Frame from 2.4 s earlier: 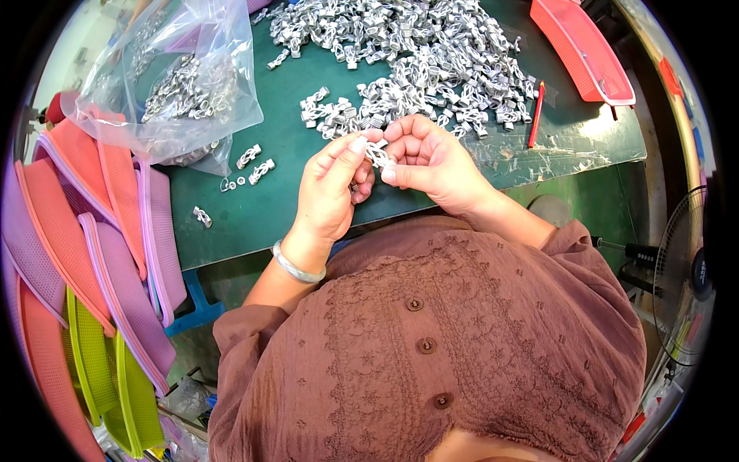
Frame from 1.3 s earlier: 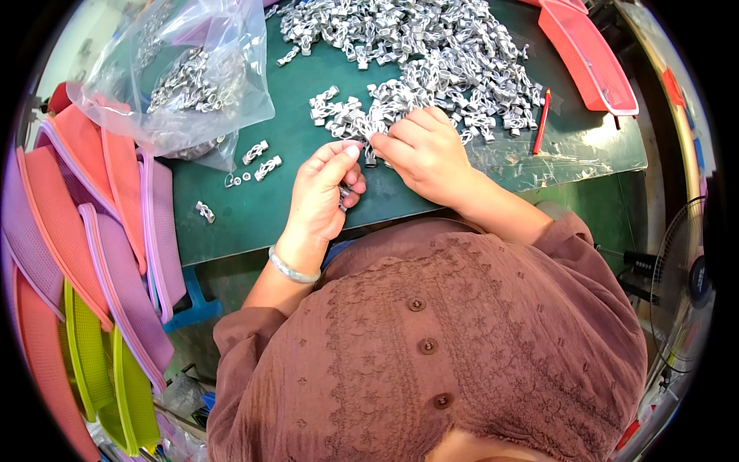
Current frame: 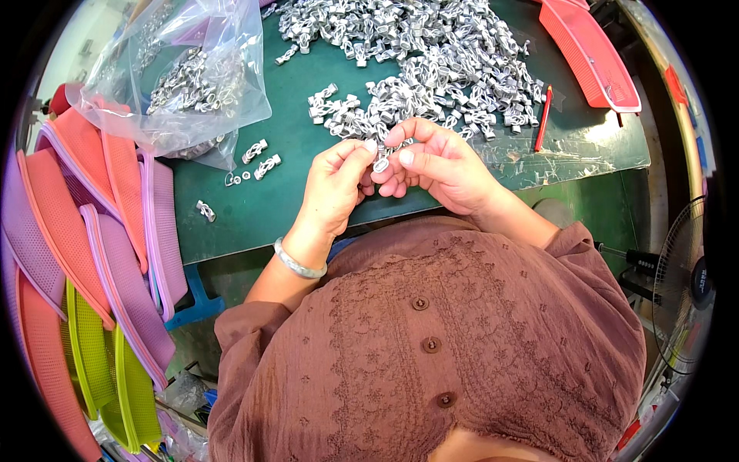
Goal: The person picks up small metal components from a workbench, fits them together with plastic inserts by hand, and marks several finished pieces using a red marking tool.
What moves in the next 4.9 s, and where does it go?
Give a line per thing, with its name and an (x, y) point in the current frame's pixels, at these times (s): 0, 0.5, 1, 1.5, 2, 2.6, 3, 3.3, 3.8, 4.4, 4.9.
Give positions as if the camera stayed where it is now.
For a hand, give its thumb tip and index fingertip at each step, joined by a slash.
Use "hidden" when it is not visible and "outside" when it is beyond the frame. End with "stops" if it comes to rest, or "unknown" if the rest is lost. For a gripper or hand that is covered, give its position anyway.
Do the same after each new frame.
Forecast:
silver metal clip: (382, 157) (382, 159) (381, 156) (387, 154) (376, 156) (376, 156) (364, 145) (179, 13) hidden hidden hidden
silver metal clip: hidden hidden hidden hidden hidden hidden hidden hidden hidden (352, 104) (381, 128)
left hand: (371, 145)/(381, 158) (365, 140)/(374, 145) (360, 149)/(376, 136) (365, 147)/(378, 140) (359, 150)/(374, 132) (354, 149)/(372, 133) (369, 133)/(374, 133) (189, 11)/(180, 3) (346, 121)/(344, 102) (347, 111)/(347, 101) (372, 132)/(378, 122)
right hand: (404, 153)/(391, 146) (397, 158)/(385, 147) (393, 170)/(391, 134) (397, 169)/(394, 140) (399, 176)/(397, 149) (398, 173)/(398, 141) (400, 177)/(405, 144) (408, 171)/(409, 151) (406, 167)/(407, 153) (406, 167)/(406, 156) (398, 150)/(395, 124)

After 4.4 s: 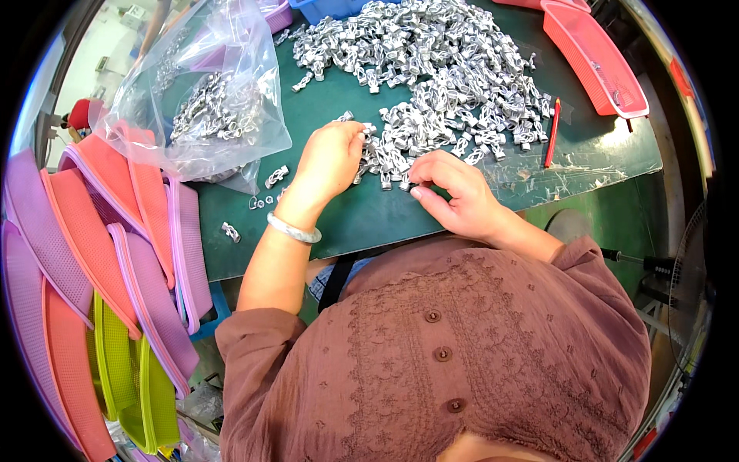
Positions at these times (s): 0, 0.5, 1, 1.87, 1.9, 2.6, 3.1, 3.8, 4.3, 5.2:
silver metal clip: (367, 131) (394, 155) (401, 165) (400, 169) (401, 169) (402, 171) (357, 189) (369, 186) (379, 183) hidden
left hand: (362, 138)/(362, 127) (386, 159)/(391, 149) (400, 175)/(400, 159) (386, 158)/(385, 152) (385, 158)/(384, 151) (385, 163)/(392, 151) (357, 160)/(362, 152) (399, 178)/(401, 163) (405, 183)/(401, 166) (407, 176)/(403, 170)
right hand: (419, 191)/(419, 181) (410, 175)/(407, 150) (410, 180)/(410, 162) (419, 169)/(409, 163) (418, 169)/(409, 164) (410, 189)/(411, 151) (407, 177)/(410, 161) (410, 180)/(414, 159) (411, 181)/(414, 159) (414, 189)/(407, 182)

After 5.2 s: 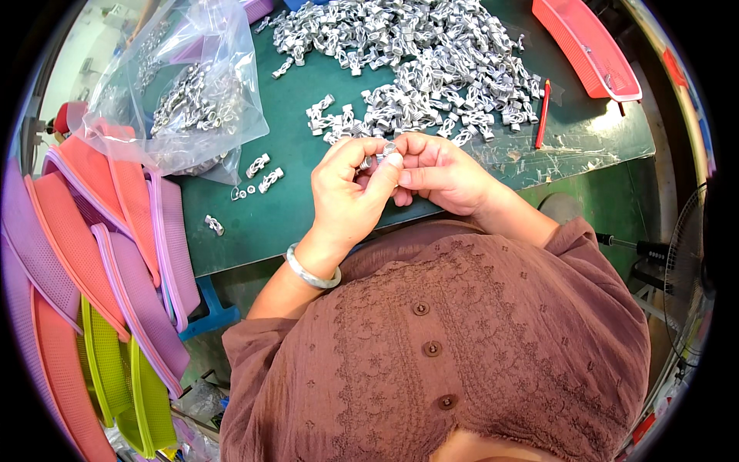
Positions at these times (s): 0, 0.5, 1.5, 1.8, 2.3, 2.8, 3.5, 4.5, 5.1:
silver metal clip: (390, 151) (390, 171) (399, 166) (391, 160) (389, 163) (390, 161) (383, 165) (357, 165) (351, 158)
silver metal clip: hidden hidden hidden hidden hidden hidden hidden (395, 126) (394, 157)
left hand: (391, 158)/(387, 153) (380, 150)/(388, 151) (396, 176)/(401, 161) (391, 171)/(392, 160) (373, 153)/(380, 161) (372, 148)/(380, 149) (370, 153)/(381, 144) (394, 154)/(383, 134) (384, 142)/(383, 144)
right hand: (400, 172)/(392, 165) (403, 176)/(399, 171) (400, 172)/(393, 169) (400, 170)/(392, 165) (417, 158)/(395, 149) (411, 159)/(394, 148) (396, 177)/(392, 148) (411, 133)/(406, 124) (408, 149)/(390, 135)

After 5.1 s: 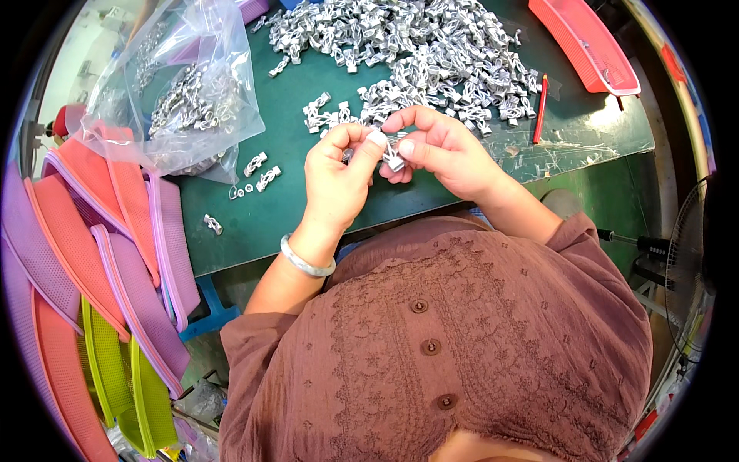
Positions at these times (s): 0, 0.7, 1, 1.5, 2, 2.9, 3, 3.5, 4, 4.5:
silver metal clip: (348, 155) (354, 176) (357, 186) (360, 189) (362, 191) hidden hidden hidden hidden hidden
silver metal clip: (390, 154) (385, 150) (381, 151) (370, 171) (362, 162) hidden hidden hidden hidden hidden
left hand: (380, 139)/(379, 141) (366, 136)/(376, 132) (360, 140)/(379, 129) (359, 144)/(377, 138) (371, 156)/(375, 138) (397, 171)/(397, 151) (397, 170)/(396, 150) (381, 151)/(386, 164) (376, 148)/(379, 157) (363, 144)/(377, 149)
right hand: (404, 144)/(386, 132) (400, 155)/(386, 131) (395, 165)/(389, 128) (406, 150)/(400, 130) (432, 136)/(421, 134) (417, 166)/(409, 151) (412, 170)/(402, 145) (416, 157)/(394, 140) (413, 156)/(394, 143) (409, 157)/(393, 144)

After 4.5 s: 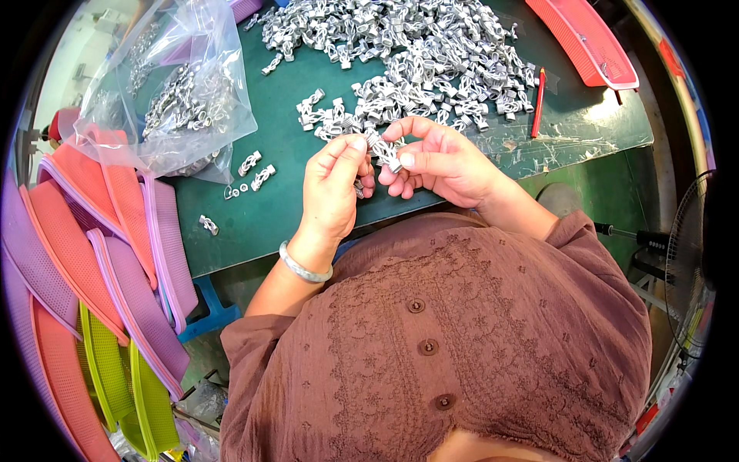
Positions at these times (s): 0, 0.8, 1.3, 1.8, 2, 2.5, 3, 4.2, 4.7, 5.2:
silver metal clip: (383, 151) (371, 160) (357, 177) (361, 159) (365, 154) hidden hidden hidden hidden hidden
silver metal clip: hidden hidden (420, 96) (397, 114) (387, 134) (385, 148) (380, 149) (346, 148) hidden hidden
left hand: (357, 140)/(371, 145) (344, 135)/(367, 145) (350, 143)/(365, 143) (390, 154)/(377, 131) (395, 146)/(385, 127) (373, 130)/(373, 136) (365, 129)/(366, 131) (344, 118)/(349, 108) (151, 44)/(141, 33) (338, 140)/(336, 122)
right hand: (405, 153)/(388, 140) (412, 124)/(412, 110) (423, 101)/(422, 91) (407, 125)/(405, 115) (398, 143)/(394, 133) (398, 130)/(383, 132) (398, 139)/(381, 133) (396, 152)/(389, 129) (400, 135)/(397, 122) (389, 126)/(385, 114)

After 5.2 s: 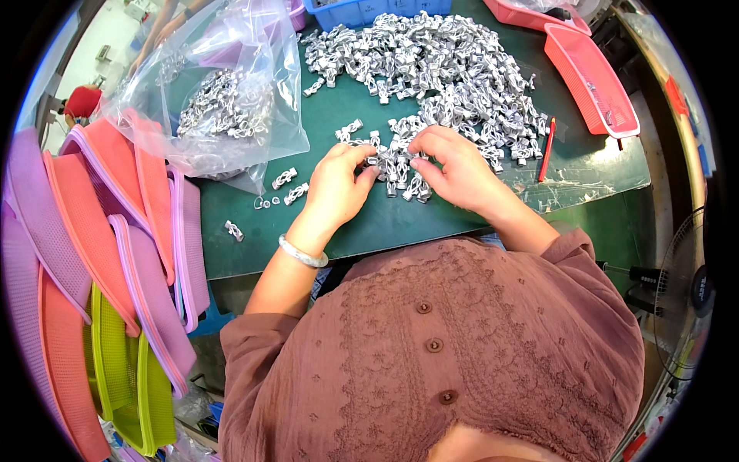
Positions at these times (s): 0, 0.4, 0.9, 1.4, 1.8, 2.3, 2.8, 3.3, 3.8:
silver metal clip: (372, 161) (382, 149) (404, 156) (398, 162) (390, 161) (368, 178) hidden hidden hidden
silver metal clip: hidden hidden hidden hidden (414, 149) (396, 158) (410, 163) (419, 167) (425, 171)
left hand: (370, 169)/(371, 152) (383, 155)/(386, 145) (406, 165)/(410, 142) (391, 155)/(394, 139) (379, 150)/(393, 146) (394, 167)/(389, 132) (403, 172)/(398, 127) (411, 174)/(410, 130) (414, 176)/(422, 158)
right hand: (419, 163)/(417, 151) (410, 167)/(409, 153) (410, 171)/(412, 162) (410, 174)/(406, 152) (416, 174)/(399, 146) (408, 169)/(401, 153) (406, 172)/(396, 159) (409, 184)/(391, 167) (407, 190)/(390, 171)

